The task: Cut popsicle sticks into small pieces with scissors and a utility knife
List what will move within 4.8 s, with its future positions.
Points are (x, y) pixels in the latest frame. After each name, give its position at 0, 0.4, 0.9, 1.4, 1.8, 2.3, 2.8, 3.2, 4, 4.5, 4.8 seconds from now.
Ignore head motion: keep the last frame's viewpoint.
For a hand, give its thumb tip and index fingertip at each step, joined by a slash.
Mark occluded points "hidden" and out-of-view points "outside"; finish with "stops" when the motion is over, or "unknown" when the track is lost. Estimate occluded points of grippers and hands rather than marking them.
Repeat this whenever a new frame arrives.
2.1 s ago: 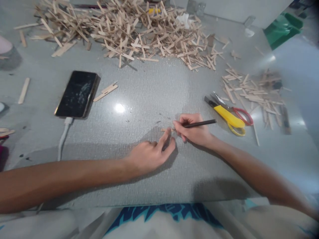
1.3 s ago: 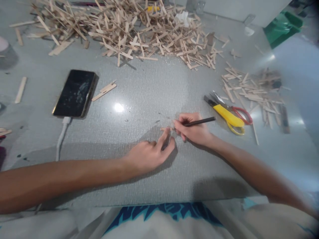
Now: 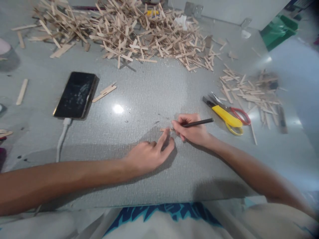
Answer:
right hand: (167, 122)/(181, 132) (168, 123)/(182, 132) (171, 123)/(183, 132) stops

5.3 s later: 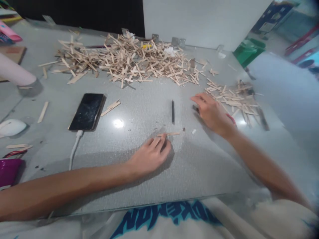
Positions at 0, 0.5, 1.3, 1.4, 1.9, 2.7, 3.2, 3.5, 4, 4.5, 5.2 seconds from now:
yellow utility knife: (197, 110) (209, 120) (201, 133) (201, 138) (202, 137) (201, 138) (202, 123) (202, 118) (198, 114) (201, 138) (199, 136)
left hand: (164, 149)/(168, 142) (167, 151)/(171, 141) (169, 151)/(174, 139) stops
right hand: (202, 105)/(188, 100) (210, 112)/(201, 115) (175, 133)/(175, 135) (175, 133)/(175, 136) (174, 133)/(174, 135) (174, 133)/(174, 135) (178, 124)/(181, 125) (186, 113)/(186, 119) (189, 109)/(187, 122) (177, 131)/(177, 133) (174, 134)/(174, 135)

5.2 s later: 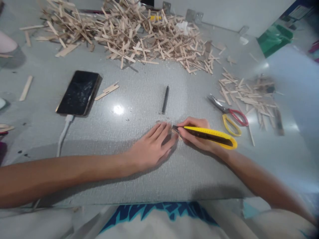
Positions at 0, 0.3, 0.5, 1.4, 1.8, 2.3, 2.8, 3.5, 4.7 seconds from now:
yellow utility knife: (206, 135) (206, 135) (206, 135) (206, 137) (208, 139) (209, 143) (212, 142) (205, 137) (210, 141)
left hand: (170, 149)/(177, 136) (170, 148)/(177, 135) (170, 148)/(177, 135) (174, 159)/(183, 139) (172, 163)/(183, 139) (171, 163)/(184, 139) (172, 164)/(183, 139) (173, 165)/(182, 138) (171, 159)/(182, 140)
right hand: (178, 130)/(178, 131) (178, 129)/(178, 130) (178, 130)/(178, 131) (178, 128)/(183, 136) (179, 129)/(185, 138) (180, 132)/(184, 139) (181, 129)/(184, 136) (178, 129)/(181, 134) (179, 130)/(185, 138)

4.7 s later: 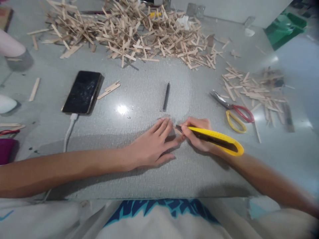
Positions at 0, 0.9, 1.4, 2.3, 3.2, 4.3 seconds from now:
yellow utility knife: (212, 138) (208, 137) (208, 136) (208, 136) (200, 132) (193, 134)
wooden popsicle stick: (177, 131) (177, 130) (177, 130) (176, 130) (172, 125) (174, 133)
left hand: (173, 157)/(184, 138) (175, 158)/(180, 140) (174, 158)/(182, 139) (173, 156)/(180, 138) (162, 120)/(162, 121) (166, 128)/(165, 134)
right hand: (180, 127)/(187, 136) (179, 126)/(182, 132) (179, 125)/(185, 134) (177, 130)/(180, 129) (193, 131)/(197, 125) (189, 136)/(191, 137)

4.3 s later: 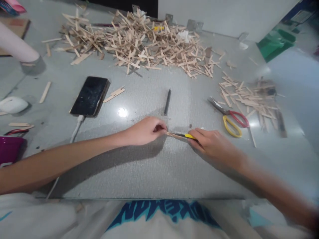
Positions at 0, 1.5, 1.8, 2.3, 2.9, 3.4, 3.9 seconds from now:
yellow utility knife: (192, 137) (186, 137) (187, 134) (186, 136) (183, 136) (186, 135) (187, 134)
wooden popsicle stick: (174, 135) (176, 134) (175, 132) (167, 113) (164, 117) (166, 119) (166, 120)
left hand: (167, 131)/(166, 137) (166, 134)/(162, 141) (167, 134)/(162, 140) (172, 129)/(174, 112) (169, 130)/(169, 111) stops
right hand: (189, 139)/(190, 140) (197, 134)/(192, 136) (196, 132)/(190, 133) (182, 144)/(180, 138) (184, 141)/(181, 139) (185, 141)/(182, 143) (185, 141)/(184, 144)

